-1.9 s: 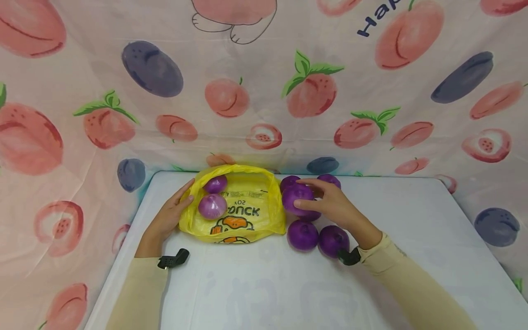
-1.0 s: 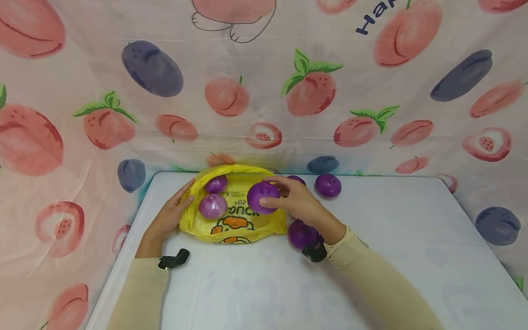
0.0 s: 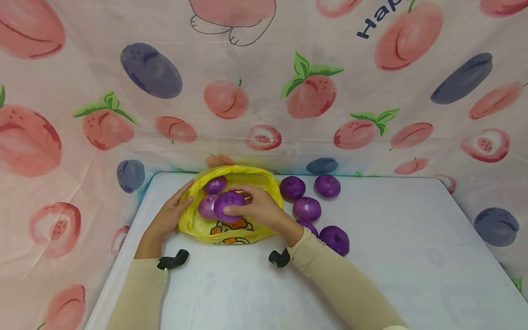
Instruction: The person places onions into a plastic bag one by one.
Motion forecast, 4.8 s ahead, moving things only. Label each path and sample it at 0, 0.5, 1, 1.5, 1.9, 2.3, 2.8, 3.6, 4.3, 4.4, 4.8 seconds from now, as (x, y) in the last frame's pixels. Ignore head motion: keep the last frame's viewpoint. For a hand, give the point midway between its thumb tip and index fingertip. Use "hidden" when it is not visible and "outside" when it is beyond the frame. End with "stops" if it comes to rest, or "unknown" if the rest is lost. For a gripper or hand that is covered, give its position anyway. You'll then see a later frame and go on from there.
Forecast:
purple onion: (229, 207) (218, 214) (211, 218) (208, 222) stops
right hand: (227, 200) (216, 205) (208, 209) (205, 214) (205, 215) (204, 217) (204, 217) (204, 217) (211, 212) (213, 211) (227, 202)

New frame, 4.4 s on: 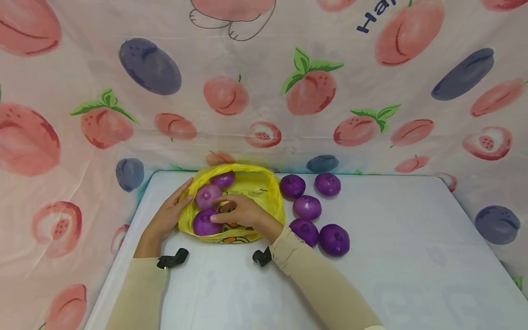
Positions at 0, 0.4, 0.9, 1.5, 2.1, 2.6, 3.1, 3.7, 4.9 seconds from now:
right hand: (213, 209) (227, 201) (251, 184) (287, 168) (316, 167) (329, 170) (332, 174) (328, 177) (326, 177)

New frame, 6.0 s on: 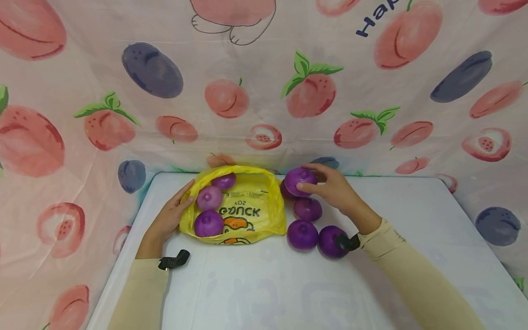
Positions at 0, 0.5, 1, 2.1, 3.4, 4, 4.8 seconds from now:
purple onion: (300, 182) (279, 192) (255, 202) (234, 217) (234, 222) stops
right hand: (300, 176) (278, 187) (253, 198) (231, 211) (230, 218) (232, 216) (247, 208)

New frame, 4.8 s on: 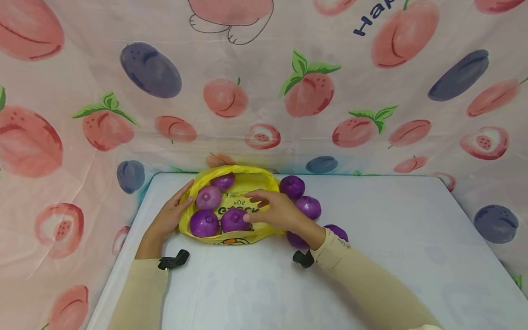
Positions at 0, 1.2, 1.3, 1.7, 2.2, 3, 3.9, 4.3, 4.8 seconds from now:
dark purple onion: (335, 235) (335, 235) (335, 235) (335, 235) (332, 241) (331, 239) (331, 228) (322, 221) (304, 214)
right hand: (246, 207) (306, 209) (311, 211) (325, 220) (332, 232) (329, 236) (330, 224) (320, 218) (303, 210)

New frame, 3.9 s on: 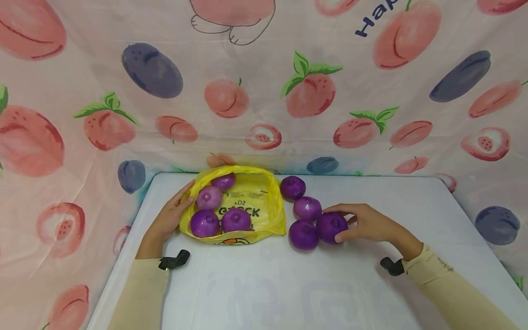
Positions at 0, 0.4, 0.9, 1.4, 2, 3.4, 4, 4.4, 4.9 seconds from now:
dark purple onion: (332, 228) (323, 221) (305, 214) (294, 210) (275, 204) (235, 193) (231, 195) (233, 195) (236, 197)
right hand: (330, 225) (321, 218) (304, 211) (293, 205) (274, 200) (232, 187) (228, 190) (230, 189) (233, 192)

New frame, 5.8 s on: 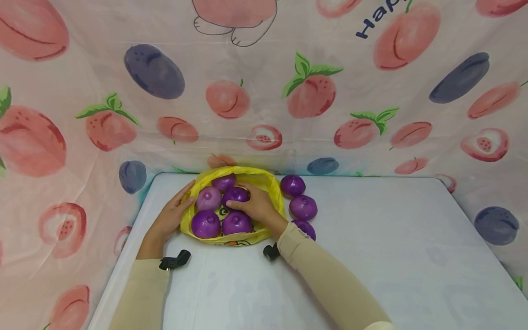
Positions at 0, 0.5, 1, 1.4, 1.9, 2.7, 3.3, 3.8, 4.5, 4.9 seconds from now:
purple onion: (304, 231) (304, 231) (304, 231) (304, 231) (304, 231) (299, 237) (297, 240) (298, 238) (289, 226) (280, 212)
right hand: (233, 193) (244, 186) (265, 185) (280, 198) (295, 213) (302, 231) (298, 238) (298, 237) (289, 224) (278, 208)

